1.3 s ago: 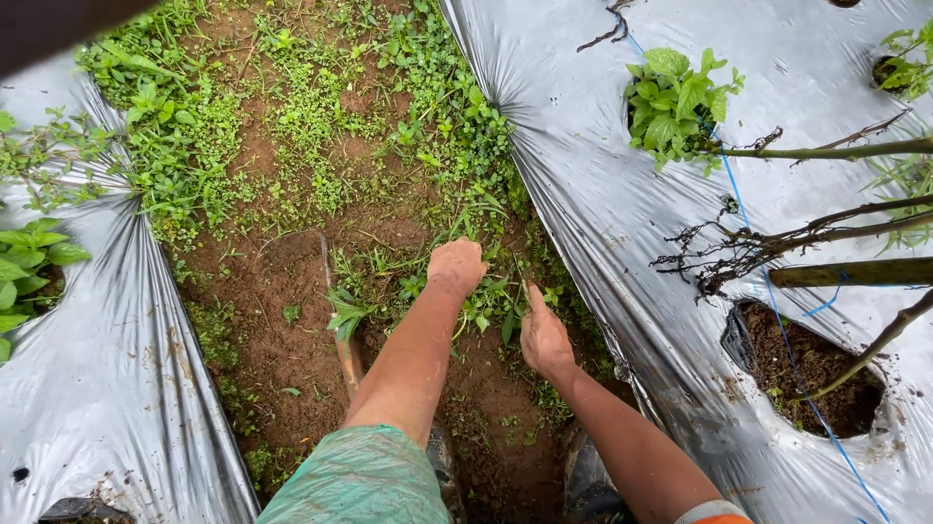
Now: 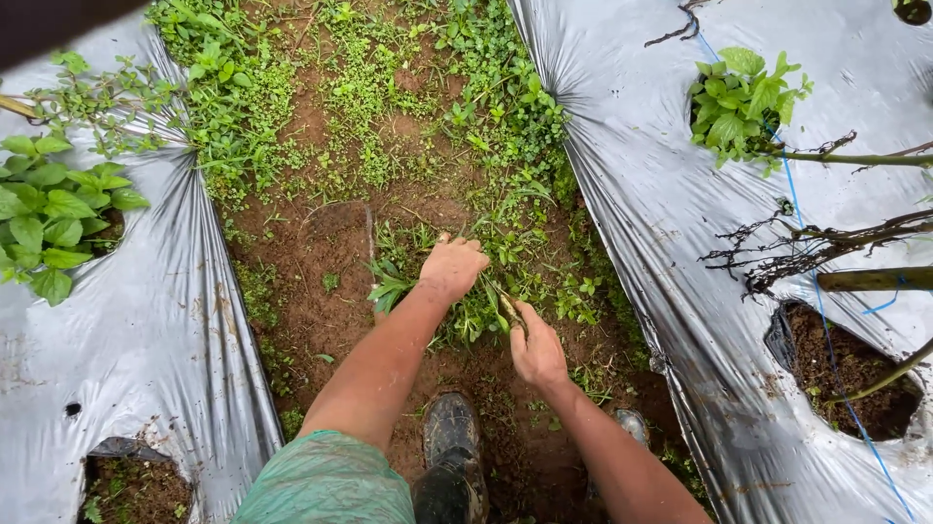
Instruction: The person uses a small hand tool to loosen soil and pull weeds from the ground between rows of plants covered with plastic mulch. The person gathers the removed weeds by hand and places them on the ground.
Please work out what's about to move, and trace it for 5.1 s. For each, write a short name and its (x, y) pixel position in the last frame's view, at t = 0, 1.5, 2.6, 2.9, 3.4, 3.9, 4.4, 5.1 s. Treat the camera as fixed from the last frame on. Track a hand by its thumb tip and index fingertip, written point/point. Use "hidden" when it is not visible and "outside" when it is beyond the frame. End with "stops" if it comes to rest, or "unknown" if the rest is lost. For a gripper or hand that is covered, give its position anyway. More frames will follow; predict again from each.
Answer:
small knife with pale handle: (509, 307) (625, 254) stops
left hand: (474, 270)/(478, 271) (556, 289)/(553, 285) (576, 289)/(577, 282) (579, 288)/(577, 281) (575, 302)/(575, 291) (574, 310)/(580, 306) (560, 296)/(560, 290) (552, 313)/(558, 300)
right hand: (515, 331)/(511, 303) (637, 280)/(638, 272) (640, 274)/(638, 269) stops

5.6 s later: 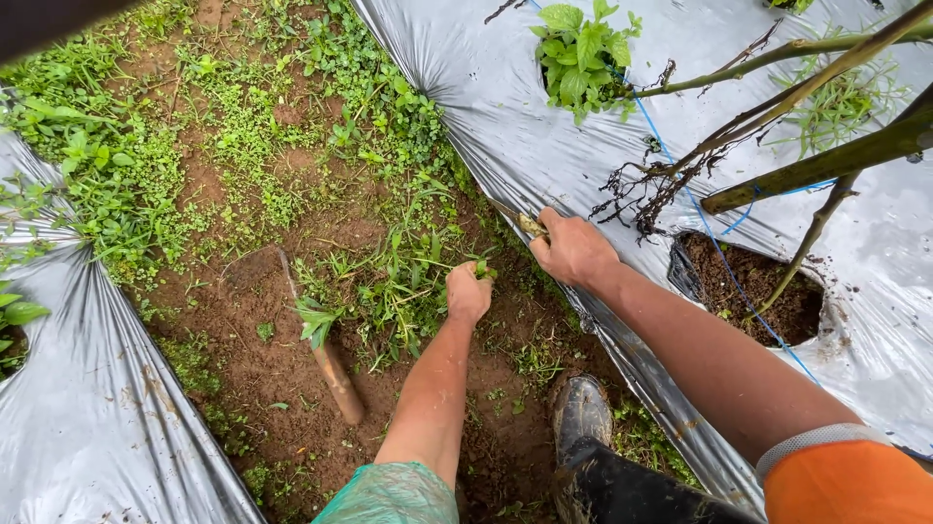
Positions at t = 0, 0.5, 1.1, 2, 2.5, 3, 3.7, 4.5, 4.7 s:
small knife with pale handle: (525, 223) (521, 221) (523, 221) (522, 221) (519, 218) (499, 229) (497, 231) (479, 252) (473, 260)
bunch of pulled weeds: (399, 291) (399, 291) (399, 291) (399, 291) (399, 291) (399, 291) (399, 291) (395, 256) (402, 251)
left hand: (484, 281)/(484, 274) (519, 288)/(517, 264) (527, 273)/(517, 255) (516, 267)/(513, 257) (479, 297)/(471, 270) (452, 270)/(456, 262) (452, 267)/(449, 269) (429, 280)/(435, 257) (446, 289)/(448, 274)
right hand: (542, 246)/(542, 238) (540, 238)/(543, 233) (539, 239)/(541, 233) (540, 239)/(540, 234) (537, 237)/(539, 231) (521, 254)/(523, 244) (516, 257)/(521, 248) (492, 288)/(502, 263) (482, 294)/(497, 261)

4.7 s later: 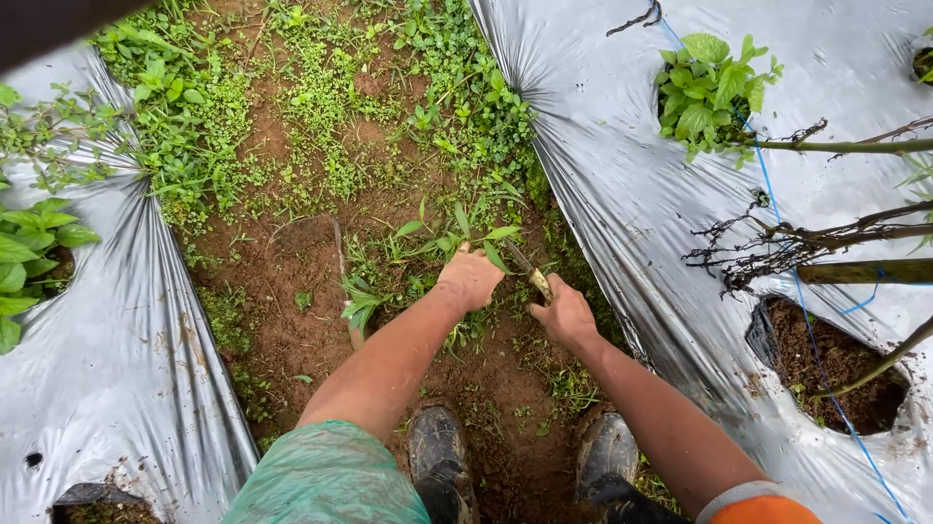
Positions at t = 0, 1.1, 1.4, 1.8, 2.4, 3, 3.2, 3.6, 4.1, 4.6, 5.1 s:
small knife with pale handle: (534, 275) (519, 278) (499, 314) (446, 332) (280, 375) (264, 389) (268, 392) (221, 397) stops
hand hoe with wooden handle: (347, 291) (347, 291) (347, 291) (347, 291) (354, 296) (347, 297) (340, 299) (354, 285) (468, 284) (478, 285) (423, 297)
bunch of pulled weeds: (459, 250) (429, 281) (429, 293) (423, 302) (422, 271) stops
left hand: (492, 296)/(495, 281) (444, 260)/(452, 256) (431, 276)/(437, 268) (413, 303)/(417, 296) (382, 326)/(348, 310) (374, 320)/(365, 317) (373, 313)/(359, 314) (387, 306)/(368, 299) (448, 330)/(438, 309) (451, 312)/(450, 298) (393, 333)/(389, 313)
right hand: (530, 310)/(549, 279) (536, 312)/(550, 285) (526, 322)/(528, 303) (479, 317)/(487, 303) (414, 324)/(418, 308) (393, 351)/(398, 331) (387, 351)/(391, 332) (379, 309)/(380, 303) (469, 280)/(468, 283) (486, 275)/(487, 284) (421, 291)/(423, 296)

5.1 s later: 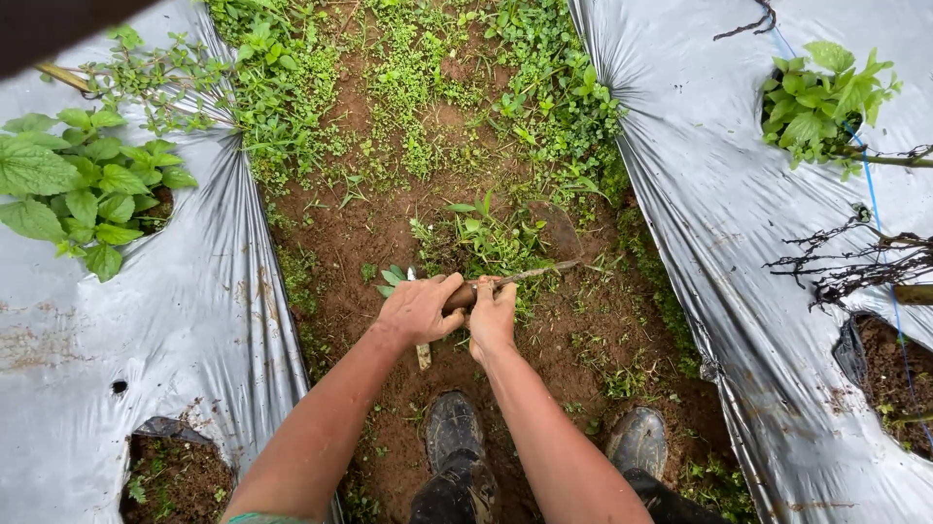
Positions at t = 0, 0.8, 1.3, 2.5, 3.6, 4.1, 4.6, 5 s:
hand hoe with wooden handle: (494, 282) (510, 305) (499, 303) (537, 266) (525, 263) (540, 270) (529, 288) (575, 244)
bunch of pulled weeds: (493, 250) (493, 250) (493, 250) (493, 250) (493, 250) (495, 264) (493, 275) (500, 272)
left hand: (461, 315)/(457, 295) (495, 287)/(482, 299) (467, 283)/(448, 300) (487, 258)/(479, 265) (477, 257)/(477, 262) (483, 235)/(494, 215) (502, 262)/(509, 253) (496, 266)/(499, 265)
right hand: (488, 278)/(488, 284) (510, 300)/(505, 304) (504, 296)/(504, 302) (547, 257)/(545, 264) (530, 249)/(525, 254) (534, 261)/(523, 269) (526, 285)/(514, 290) (576, 237)/(576, 228)

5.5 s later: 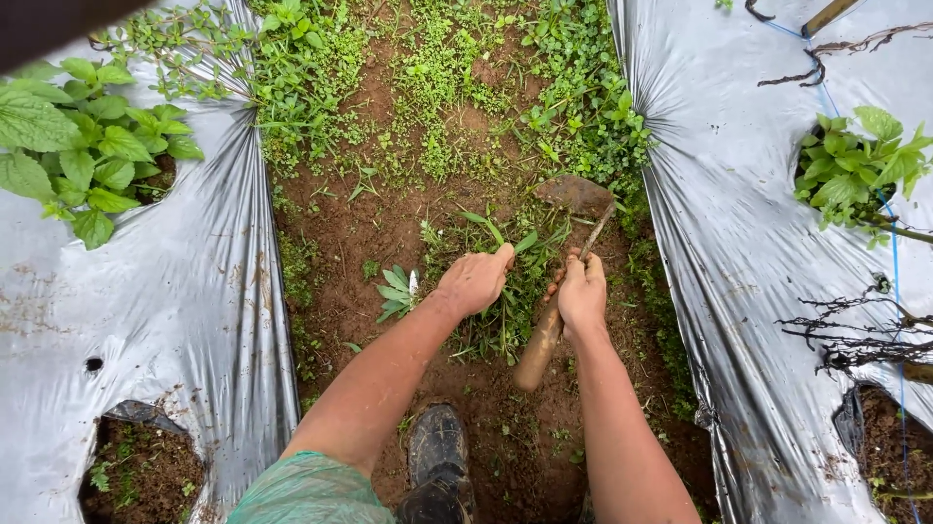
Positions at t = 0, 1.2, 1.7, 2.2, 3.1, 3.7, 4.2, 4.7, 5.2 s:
hand hoe with wooden handle: (574, 271) (584, 274) (529, 301) (499, 275) (538, 314) (575, 279) (511, 333) (540, 339) (512, 346)
bunch of pulled weeds: (506, 287) (506, 291) (491, 283) (488, 292) (488, 292) (488, 292) (500, 302) (503, 307) (501, 326)
left hand: (499, 273)/(505, 275) (502, 279)/(503, 266) (493, 289)/(497, 274) (437, 312)/(414, 298) (428, 280)/(431, 250) (487, 285)/(483, 259) (490, 288)/(487, 259) (482, 297)/(483, 265) (453, 285)/(458, 269)
right hand: (575, 261)/(568, 256) (589, 269)/(582, 262) (526, 299)/(519, 295) (492, 261)/(486, 260) (534, 315)/(526, 298) (575, 274)/(588, 263) (507, 332)/(524, 316) (548, 332)/(567, 321) (513, 343)/(527, 331)

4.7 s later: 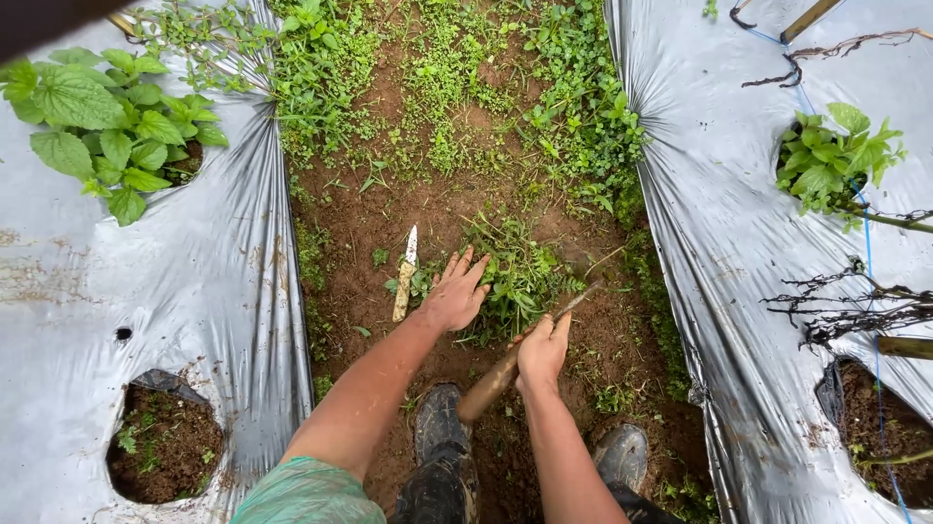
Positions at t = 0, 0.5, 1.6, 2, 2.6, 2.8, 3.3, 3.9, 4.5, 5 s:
hand hoe with wooden handle: (542, 327) (516, 332) (509, 329) (551, 312) (532, 311) (543, 290) (510, 322) (509, 322) (501, 288) (517, 321)
bunch of pulled weeds: (513, 281) (512, 298) (537, 307) (525, 292) (528, 288) (521, 278) (535, 309) (525, 302) (499, 303) (509, 312)
left hand: (487, 286)/(488, 257) (460, 274)/(464, 260) (477, 291)/(478, 278) (455, 286)/(454, 283) (472, 273)/(465, 258) (466, 278)/(458, 263) (492, 270)/(489, 241) (498, 297)/(501, 269) (454, 280)/(462, 274) (455, 294)/(430, 273)
right hand: (550, 320)/(567, 311) (517, 328)/(530, 319) (504, 331)/(522, 325) (557, 304)/(573, 299) (540, 306)/(551, 296) (553, 275)/(566, 269) (505, 329)/(517, 306) (502, 335)/(515, 303) (500, 271)/(504, 260) (519, 333)/(514, 311)

